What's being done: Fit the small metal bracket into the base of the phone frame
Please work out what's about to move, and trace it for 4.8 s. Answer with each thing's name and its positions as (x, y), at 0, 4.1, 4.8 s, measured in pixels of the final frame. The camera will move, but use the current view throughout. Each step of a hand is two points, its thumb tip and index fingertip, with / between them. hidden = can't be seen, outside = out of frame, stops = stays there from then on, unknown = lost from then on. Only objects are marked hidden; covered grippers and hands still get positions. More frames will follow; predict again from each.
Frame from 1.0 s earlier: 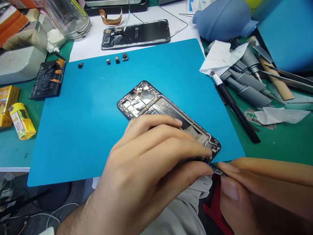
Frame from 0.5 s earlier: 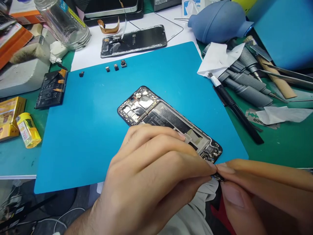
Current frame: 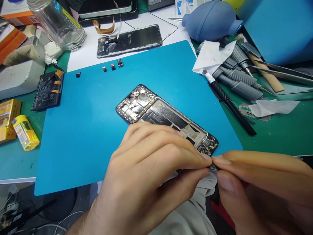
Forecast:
small metal bracket piece: (213, 167) (210, 150) (217, 156)
left hand: (210, 162)/(208, 164) (199, 142)/(209, 143) (209, 149)/(209, 155)

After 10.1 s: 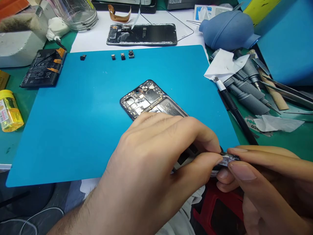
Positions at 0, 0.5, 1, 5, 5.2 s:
small metal bracket piece: (228, 159) (228, 158) (228, 160) (233, 179) (233, 179)
left hand: (223, 147)/(212, 157) (224, 147)/(213, 161) (246, 167)/(223, 161) (224, 172)/(232, 184) (221, 172)/(231, 186)

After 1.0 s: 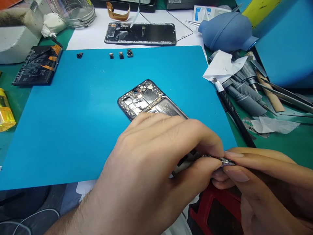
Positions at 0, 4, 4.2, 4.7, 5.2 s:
small metal bracket piece: (225, 161) (231, 181) (230, 181) (218, 180) (214, 182)
left hand: (244, 169)/(221, 162) (221, 173)/(231, 187) (219, 174)/(230, 189) (196, 171)/(208, 191) (192, 170)/(201, 189)

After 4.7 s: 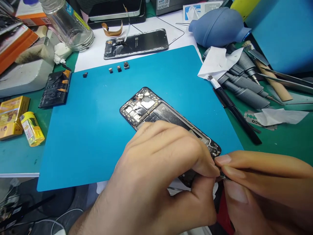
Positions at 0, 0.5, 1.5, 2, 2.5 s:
small metal bracket piece: (222, 176) (220, 179) (220, 177) (223, 163) (221, 161)
left hand: (197, 169)/(204, 187) (193, 168)/(198, 185) (197, 164)/(205, 186) (225, 170)/(226, 161) (236, 171)/(225, 153)
right hand: (228, 209)/(256, 209) (229, 198)/(249, 198) unknown

